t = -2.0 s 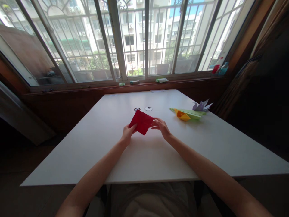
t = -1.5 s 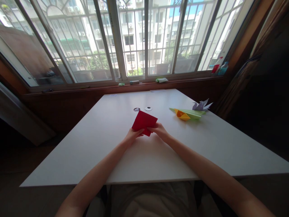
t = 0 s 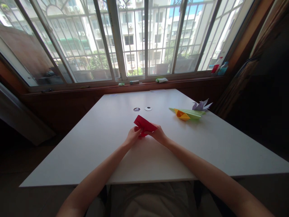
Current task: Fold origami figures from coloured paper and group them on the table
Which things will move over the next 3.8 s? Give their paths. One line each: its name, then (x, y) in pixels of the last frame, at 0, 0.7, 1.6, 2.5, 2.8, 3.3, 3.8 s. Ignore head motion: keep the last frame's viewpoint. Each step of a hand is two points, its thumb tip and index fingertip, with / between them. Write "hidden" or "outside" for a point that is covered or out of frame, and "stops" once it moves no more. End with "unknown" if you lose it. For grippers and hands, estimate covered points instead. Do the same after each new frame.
red origami paper: (145, 125) (148, 121) (138, 120) (142, 121) stops
left hand: (144, 127)/(143, 130) (146, 130)/(148, 132) (140, 124)/(141, 122) (145, 127)/(147, 126) stops
right hand: (145, 132)/(146, 129) (149, 127)/(150, 127) (151, 122)/(150, 121) (146, 128)/(146, 127) (147, 128)/(147, 128) (146, 128)/(147, 128) (145, 132)/(144, 128)

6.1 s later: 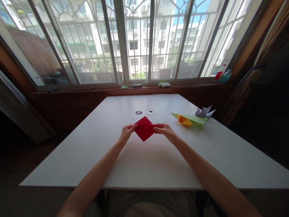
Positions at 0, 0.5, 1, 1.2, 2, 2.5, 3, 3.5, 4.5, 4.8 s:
red origami paper: (144, 128) (145, 129) (146, 138) (146, 136) (144, 134) (144, 131) (143, 123) (145, 127) (144, 124) (144, 128)
left hand: (137, 125)/(139, 126) (138, 126)/(138, 124) (145, 134)/(145, 132) (143, 130)/(143, 129) (139, 127)/(141, 128) (138, 126)/(136, 126) (141, 129)/(140, 127) (138, 126)/(137, 124) (139, 128)/(136, 121) (143, 131)/(142, 125)
right hand: (154, 128)/(151, 126) (153, 125)/(153, 123) (150, 132)/(149, 129) (149, 133)/(147, 130) (149, 132)/(147, 128) (148, 135)/(146, 130) (152, 128)/(150, 126) (154, 126)/(153, 126) (154, 125)/(154, 125) (152, 128)/(154, 126)

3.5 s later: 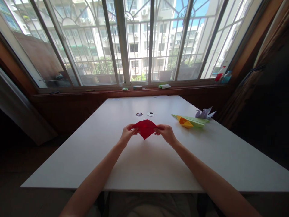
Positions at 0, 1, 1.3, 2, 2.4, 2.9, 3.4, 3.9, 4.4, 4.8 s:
red origami paper: (145, 128) (144, 125) (144, 130) (145, 135) (145, 132) (144, 131) (145, 135) (146, 134) (147, 134) (144, 137)
left hand: (139, 127)/(138, 126) (140, 129)/(137, 123) (143, 132)/(143, 127) (142, 130)/(142, 131) (141, 130)/(139, 133) (140, 129)/(140, 131) (145, 132)/(147, 130) (146, 134)/(148, 129) (144, 138)/(146, 127) (141, 134)/(145, 126)
right hand: (154, 128)/(153, 128) (155, 127)/(155, 127) (153, 130)/(155, 128) (151, 128)/(148, 134) (148, 132)/(147, 140) (148, 135)/(147, 140) (147, 134)/(145, 138) (148, 133)/(146, 136) (147, 137)/(146, 137) (146, 137)/(144, 129)

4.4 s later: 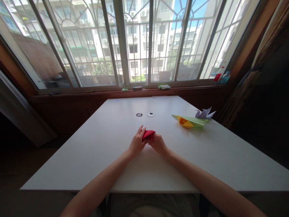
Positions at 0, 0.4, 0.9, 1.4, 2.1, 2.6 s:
left hand: (145, 138)/(147, 128) (143, 135)/(146, 127) (147, 137)/(148, 128) (144, 133)/(147, 129) (151, 140)/(151, 138) (146, 134)/(146, 134)
right hand: (149, 138)/(147, 138) (148, 138)/(146, 130) (152, 134)/(149, 130) (151, 134)/(147, 130) (155, 127)/(153, 129) (150, 140)/(150, 142)

